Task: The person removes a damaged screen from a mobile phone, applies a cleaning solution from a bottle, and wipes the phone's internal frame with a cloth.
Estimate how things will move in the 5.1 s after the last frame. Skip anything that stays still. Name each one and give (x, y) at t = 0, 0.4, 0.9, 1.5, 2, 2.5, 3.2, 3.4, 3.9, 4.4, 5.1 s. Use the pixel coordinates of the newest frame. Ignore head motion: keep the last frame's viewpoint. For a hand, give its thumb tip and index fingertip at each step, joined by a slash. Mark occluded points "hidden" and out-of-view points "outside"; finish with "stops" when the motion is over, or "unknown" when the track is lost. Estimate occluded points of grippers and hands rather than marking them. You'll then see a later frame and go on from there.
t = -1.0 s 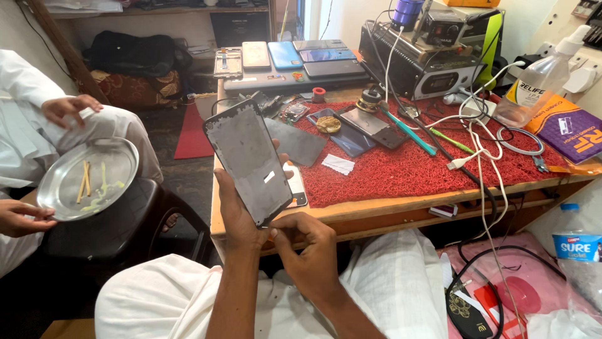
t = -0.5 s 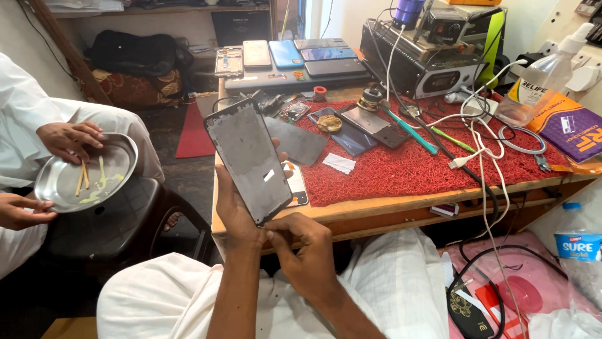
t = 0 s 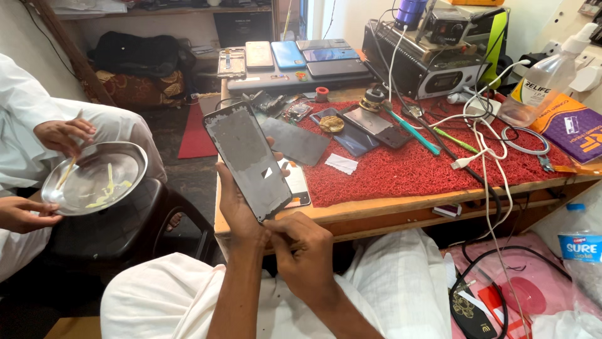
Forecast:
black phone frame with grey inner plate: (247, 164) (248, 163) (263, 164) (277, 167) (286, 177) stops
left hand: (213, 165)/(250, 135) (217, 166)/(251, 139) (232, 167)/(274, 147) (253, 172)/(294, 161) (263, 175)/(285, 153) (266, 175)/(298, 172) (261, 176)/(295, 177) (262, 177)/(294, 176) (263, 179)/(293, 175) (271, 180)/(303, 183) (266, 174)/(297, 173)
right hand: (273, 231)/(268, 222) (271, 225)/(267, 219) (273, 213)/(270, 206) (271, 171)/(268, 164) (276, 142)/(275, 132) (287, 135)/(284, 126) (297, 131)/(297, 121) (299, 130)/(299, 121) (309, 130)/(308, 120) (314, 132)/(312, 123) (308, 140)/(309, 128)

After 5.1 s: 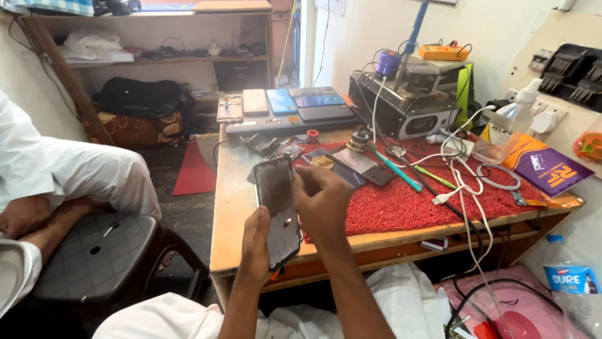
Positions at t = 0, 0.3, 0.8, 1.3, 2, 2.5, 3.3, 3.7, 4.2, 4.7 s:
black phone frame with grey inner plate: (278, 212) (253, 206) (256, 207) (257, 209) (257, 210) (262, 207) (262, 207) (264, 207) stops
left hand: (259, 206)/(288, 204) (232, 203)/(263, 185) (237, 206)/(265, 190) (237, 200)/(266, 193) (235, 200)/(266, 193) (243, 199)/(272, 193) (245, 198)/(277, 198) stops
right hand: (297, 174)/(298, 164) (298, 240)/(297, 231) (293, 233)/(295, 227) (292, 227)/(293, 221) (293, 227)/(293, 221) (291, 223)/(290, 218) (286, 213)/(285, 209) (285, 205)/(282, 200) (284, 197)/(283, 192) (286, 202)/(285, 196)

